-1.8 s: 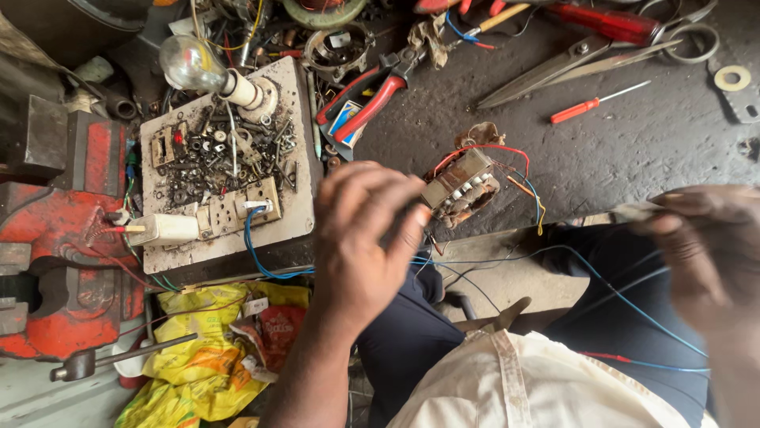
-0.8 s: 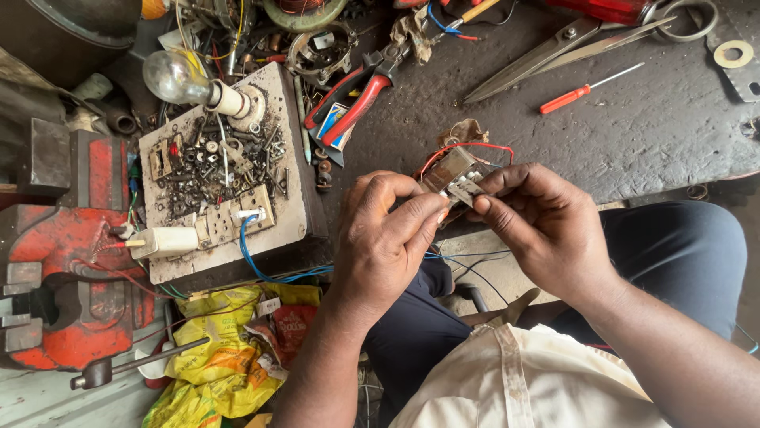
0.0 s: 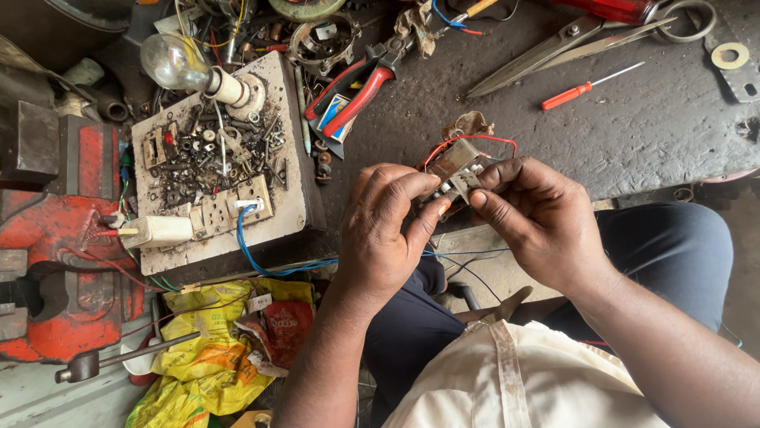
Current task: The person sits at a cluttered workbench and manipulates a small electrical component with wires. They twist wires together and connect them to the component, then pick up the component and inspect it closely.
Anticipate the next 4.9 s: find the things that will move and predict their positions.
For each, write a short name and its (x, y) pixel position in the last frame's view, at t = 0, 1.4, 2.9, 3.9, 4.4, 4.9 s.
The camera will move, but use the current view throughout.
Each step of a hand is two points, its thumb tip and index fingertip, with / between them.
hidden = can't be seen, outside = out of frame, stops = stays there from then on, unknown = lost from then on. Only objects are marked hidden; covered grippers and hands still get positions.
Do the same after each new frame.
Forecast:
razor blade: (465, 182) (539, 203) (463, 192) (510, 180) (510, 187) hidden
left hand: (446, 200)/(433, 179) (447, 202)/(449, 179) (443, 203)/(431, 174) (441, 191)/(437, 180) (433, 190)/(429, 179) (437, 196)/(433, 179)
right hand: (478, 201)/(481, 192) (546, 214)/(558, 185) (486, 201)/(483, 189) (519, 194)/(520, 180) (518, 203)/(505, 177) (469, 210)/(462, 195)

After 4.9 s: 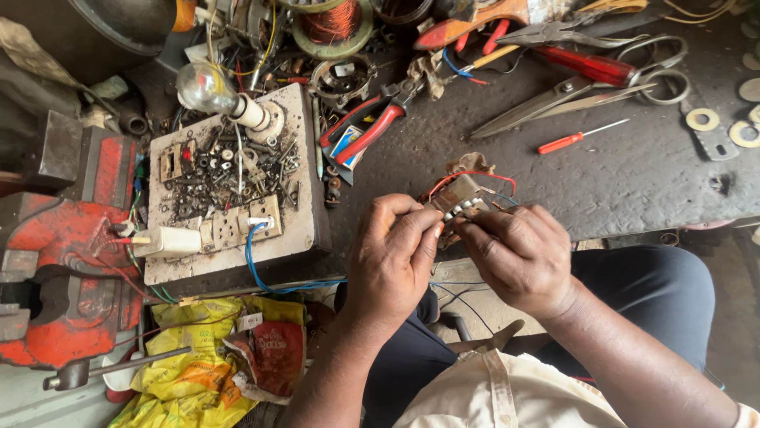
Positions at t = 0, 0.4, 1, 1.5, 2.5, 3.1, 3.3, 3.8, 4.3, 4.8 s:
left hand: (439, 224)/(436, 208) (432, 222)/(428, 204) (435, 226)/(431, 210) (431, 228)/(428, 211) (427, 230)/(429, 206) (425, 229)/(425, 207) (424, 231)/(424, 208) (442, 250)/(427, 240) (441, 241)/(432, 239) (443, 254)/(432, 252)
right hand: (466, 238)/(462, 225) (469, 233)/(468, 229) (478, 227)/(478, 221) (502, 222)/(499, 204) (490, 211)/(490, 201) (488, 221)/(484, 205) (484, 234)/(477, 224) (486, 239)/(481, 227) (488, 239)/(482, 225) (494, 238)/(486, 223)

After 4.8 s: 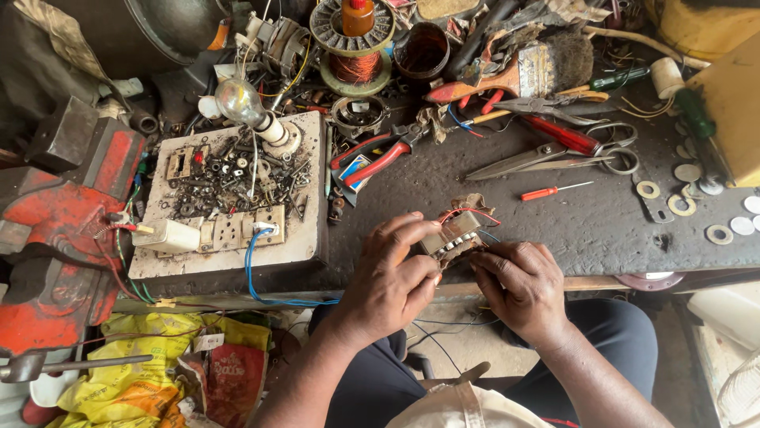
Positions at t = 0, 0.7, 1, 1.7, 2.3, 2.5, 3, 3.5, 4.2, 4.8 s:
small motor stator with wires: (454, 238) (445, 232) (445, 232) (445, 232) (445, 232) (445, 232) (440, 227) (445, 231) (440, 226) (440, 226)
left hand: (439, 275)/(430, 272) (432, 281)/(421, 275) (437, 267)/(426, 257) (427, 253)/(418, 249) stops
right hand: (479, 269)/(474, 254) (479, 270)/(478, 257) (504, 267)/(506, 257) (503, 283)/(506, 271) (505, 271)/(502, 258) (490, 243)/(477, 227) (478, 234)/(464, 209) (485, 245)/(473, 221) (509, 263)/(521, 251) (466, 262)/(466, 251)

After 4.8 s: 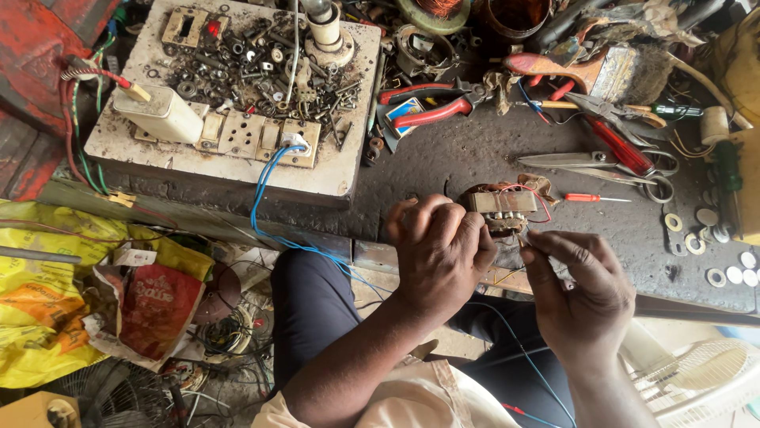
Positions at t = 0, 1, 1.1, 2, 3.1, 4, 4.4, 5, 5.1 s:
razor blade: (524, 239) hidden hidden hidden (592, 251) hidden hidden hidden hidden
left hand: (485, 231)/(474, 228) (494, 238)/(474, 217) (493, 239)/(475, 217) (496, 236)/(475, 218) (483, 232)/(476, 223) (490, 230)/(486, 228) (494, 234)/(482, 229) (503, 243)/(479, 221) (502, 242)/(480, 224)
right hand: (525, 252)/(535, 240) (496, 236)/(500, 225) (496, 236)/(499, 225) (493, 235)/(493, 223) (586, 258)/(597, 254) (563, 281)/(572, 278) (509, 250)/(516, 238) (495, 242)/(497, 232) (494, 241)/(495, 231)

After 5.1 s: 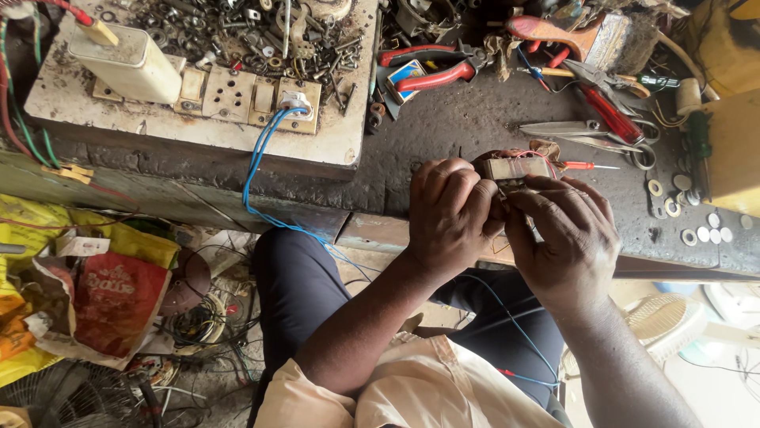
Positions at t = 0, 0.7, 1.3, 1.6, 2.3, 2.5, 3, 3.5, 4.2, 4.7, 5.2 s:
right hand: (508, 205)/(512, 194) (511, 207)/(510, 190) (527, 204)/(532, 194) (554, 213)/(562, 209) (541, 213)/(552, 208) (538, 213)/(551, 206) (523, 212)/(533, 205) (515, 211)/(523, 207) (511, 206)/(517, 207) (511, 206)/(519, 206) (539, 210)/(542, 204)

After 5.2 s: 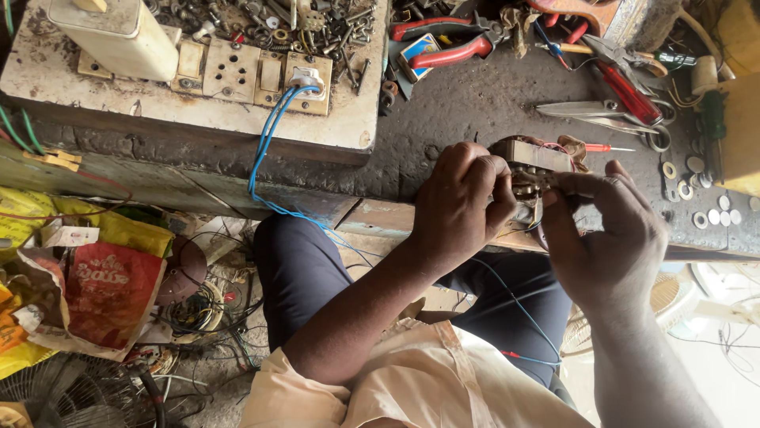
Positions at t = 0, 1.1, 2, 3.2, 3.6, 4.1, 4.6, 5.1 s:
small motor stator with wires: (533, 162) (532, 157) (530, 171) (541, 175) (537, 172) (547, 179) stops
razor blade: hidden hidden (568, 208) (551, 205) (565, 196) (541, 259) (543, 210) (537, 208)
left hand: (509, 181)/(500, 172) (514, 188)/(501, 169) (512, 193)/(510, 174) (508, 189)/(505, 180) (518, 200)/(516, 191) (523, 206)/(522, 194) stops
right hand: (556, 191)/(560, 184) (521, 185)/(527, 183) (571, 214)/(579, 203) (553, 211)/(568, 206) (569, 205)/(580, 202) (546, 263)/(561, 260) (547, 219)/(558, 217) (541, 216)/(549, 209)

